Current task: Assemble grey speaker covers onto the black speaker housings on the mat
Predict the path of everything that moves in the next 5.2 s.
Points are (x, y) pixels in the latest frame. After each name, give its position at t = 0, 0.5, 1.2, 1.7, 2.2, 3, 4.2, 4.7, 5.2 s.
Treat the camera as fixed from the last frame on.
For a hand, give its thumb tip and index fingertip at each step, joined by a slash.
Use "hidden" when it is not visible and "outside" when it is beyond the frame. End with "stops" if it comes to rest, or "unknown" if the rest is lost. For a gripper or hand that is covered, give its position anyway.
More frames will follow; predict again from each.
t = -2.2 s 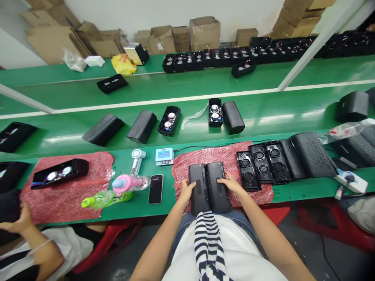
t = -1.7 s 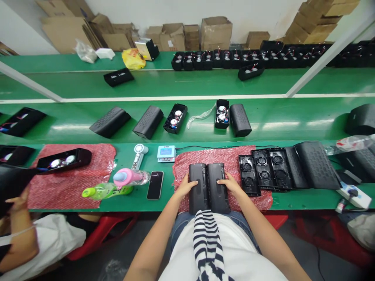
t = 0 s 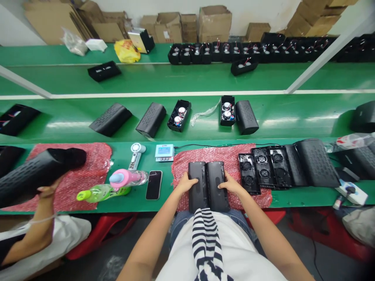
left hand: (197, 180)/(193, 172) (197, 180)/(195, 172) (196, 185)/(193, 171) (197, 187)/(193, 171) (196, 187)/(193, 170) (196, 180)/(191, 170) (197, 189)/(192, 172) stops
right hand: (219, 185)/(217, 171) (220, 186)/(217, 171) (220, 189)/(218, 171) (220, 189)/(219, 171) (221, 189)/(218, 171) (221, 189)/(217, 173) (221, 190)/(217, 173) (221, 189)/(219, 171) (208, 196)/(225, 174)

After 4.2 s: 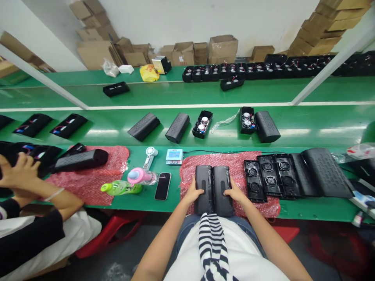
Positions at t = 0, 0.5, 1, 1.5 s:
right hand: (226, 192)/(223, 176) (226, 192)/(225, 175) (214, 199)/(230, 179) (221, 198)/(237, 184)

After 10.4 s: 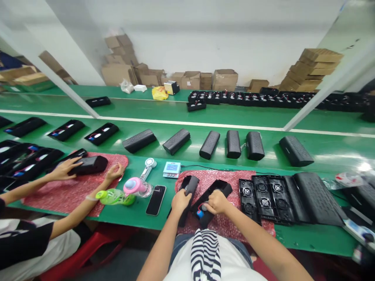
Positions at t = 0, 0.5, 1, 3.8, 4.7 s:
black speaker housing with drivers: (186, 198) (193, 197) (193, 198) (198, 201) (198, 201)
black speaker housing with drivers: (212, 201) (223, 206) stops
grey speaker cover: (248, 201) (248, 201) (248, 201) (153, 230) (148, 254)
grey speaker cover: (264, 197) (264, 197) (264, 197) (243, 183) (216, 202)
left hand: (190, 192)/(187, 194) (205, 201)/(203, 193) (211, 208)/(211, 203) (137, 237)/(171, 224) (129, 271)/(160, 238)
right hand: (205, 204)/(212, 207) (246, 208)/(253, 204) (256, 203)/(254, 205) (240, 192)/(237, 170) (225, 209)/(209, 207)

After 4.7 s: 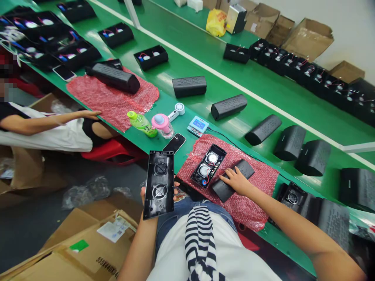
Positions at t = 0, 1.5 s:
grey speaker cover: (159, 184) (206, 158)
left hand: (143, 188)/(172, 178) (214, 175)/(198, 159)
right hand: (233, 186)/(220, 177) (232, 164)/(237, 160)

